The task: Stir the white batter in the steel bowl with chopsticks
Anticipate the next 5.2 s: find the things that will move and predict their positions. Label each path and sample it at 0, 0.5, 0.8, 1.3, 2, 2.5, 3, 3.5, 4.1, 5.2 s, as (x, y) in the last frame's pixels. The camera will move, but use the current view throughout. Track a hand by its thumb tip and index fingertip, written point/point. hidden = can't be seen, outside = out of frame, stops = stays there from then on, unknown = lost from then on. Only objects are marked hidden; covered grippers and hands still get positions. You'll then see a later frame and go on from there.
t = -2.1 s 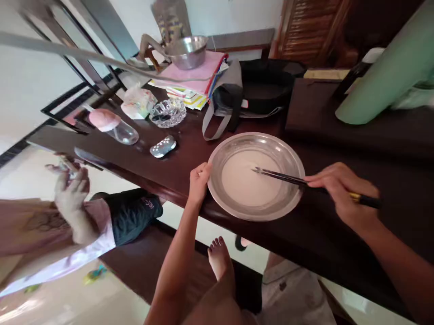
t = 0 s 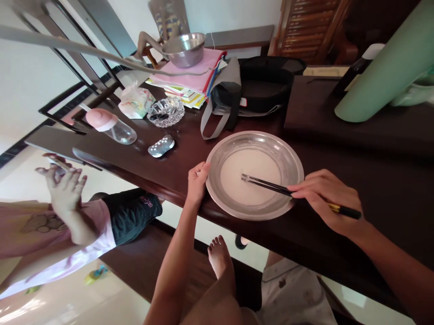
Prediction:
pair of black chopsticks: (300, 195) (319, 187) (314, 185) (298, 196) (301, 188) (306, 198) (309, 187) (301, 199) (304, 198) (306, 187)
right hand: (307, 190)/(297, 196) (324, 181)/(308, 191) (317, 181)/(304, 189) (305, 191)/(294, 198) (307, 188)/(297, 194) (309, 190)/(299, 199) (314, 184)/(302, 193) (307, 192)/(298, 200) (311, 189)/(301, 199) (313, 185)/(301, 193)

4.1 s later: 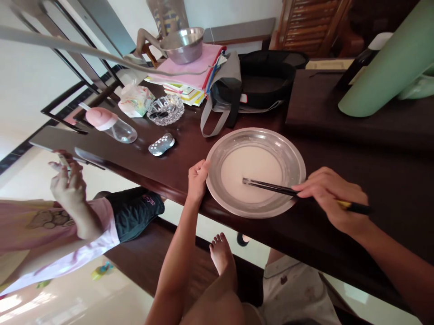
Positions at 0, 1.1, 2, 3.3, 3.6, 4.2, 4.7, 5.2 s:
pair of black chopsticks: (305, 195) (308, 184) (298, 190) (302, 189) (298, 193) (296, 193) (319, 191) (301, 188)
right hand: (312, 186)/(302, 197) (314, 182)/(302, 191) (303, 189)/(296, 196) (305, 188)/(296, 195) (304, 190)/(294, 198) (303, 190)/(295, 198) (320, 182)/(306, 194) (307, 186)/(297, 195)

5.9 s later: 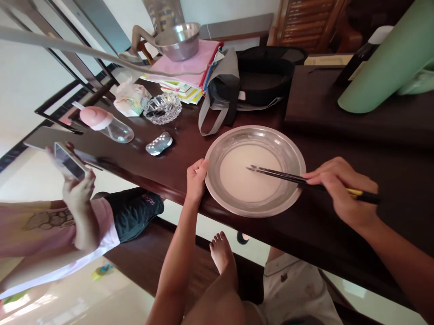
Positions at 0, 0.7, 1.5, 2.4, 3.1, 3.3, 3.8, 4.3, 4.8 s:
pair of black chopsticks: (312, 182) (322, 188) (303, 194) (305, 198) (304, 186) (308, 195) (315, 182) (301, 191) (317, 185)
right hand: (316, 178)/(305, 189) (324, 178)/(309, 189) (309, 188)/(299, 197) (311, 189)/(301, 200) (311, 184)/(301, 193) (312, 186)/(303, 196) (318, 178)/(307, 188) (307, 185)/(299, 193) (322, 178)/(310, 190)

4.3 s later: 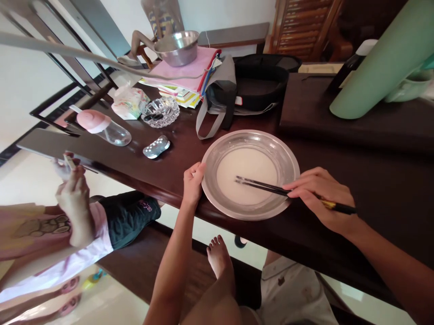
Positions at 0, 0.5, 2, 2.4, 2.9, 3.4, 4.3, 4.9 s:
pair of black chopsticks: (295, 194) (310, 188) (306, 184) (308, 192) (305, 184) (293, 194) (305, 195) (309, 194)
right hand: (301, 188)/(294, 196) (315, 182)/(303, 193) (312, 181)/(300, 191) (312, 183)/(301, 194) (313, 178)/(301, 189) (302, 187)/(294, 197) (311, 185)/(302, 197) (313, 184)/(302, 196)

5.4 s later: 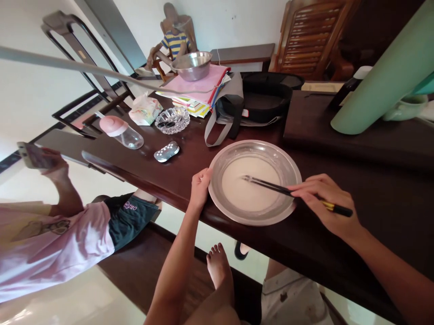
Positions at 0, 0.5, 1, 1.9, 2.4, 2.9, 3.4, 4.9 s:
pair of black chopsticks: (296, 194) (317, 203) (299, 194) (305, 205) (309, 193) (301, 204) (313, 194) (302, 194)
right hand: (303, 194)/(296, 198) (326, 191)/(310, 205) (306, 194)/(297, 200) (316, 195)/(303, 206) (315, 191)/(303, 200) (311, 196)/(301, 207) (319, 189)/(306, 199) (311, 192)/(300, 200)

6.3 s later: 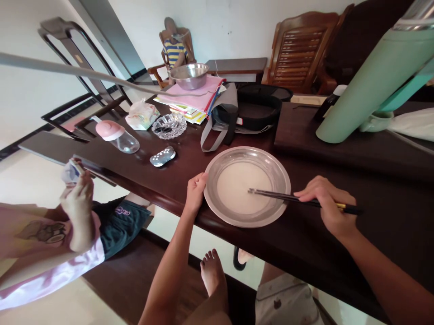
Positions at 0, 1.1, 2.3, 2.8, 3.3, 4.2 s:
pair of black chopsticks: (303, 200) (284, 200) (286, 205) (299, 195) (288, 202) (294, 202)
right hand: (308, 191)/(296, 203) (292, 196)/(284, 204) (295, 197)/(287, 207) (304, 189)/(294, 199) (295, 197)/(287, 204) (299, 193)/(291, 203)

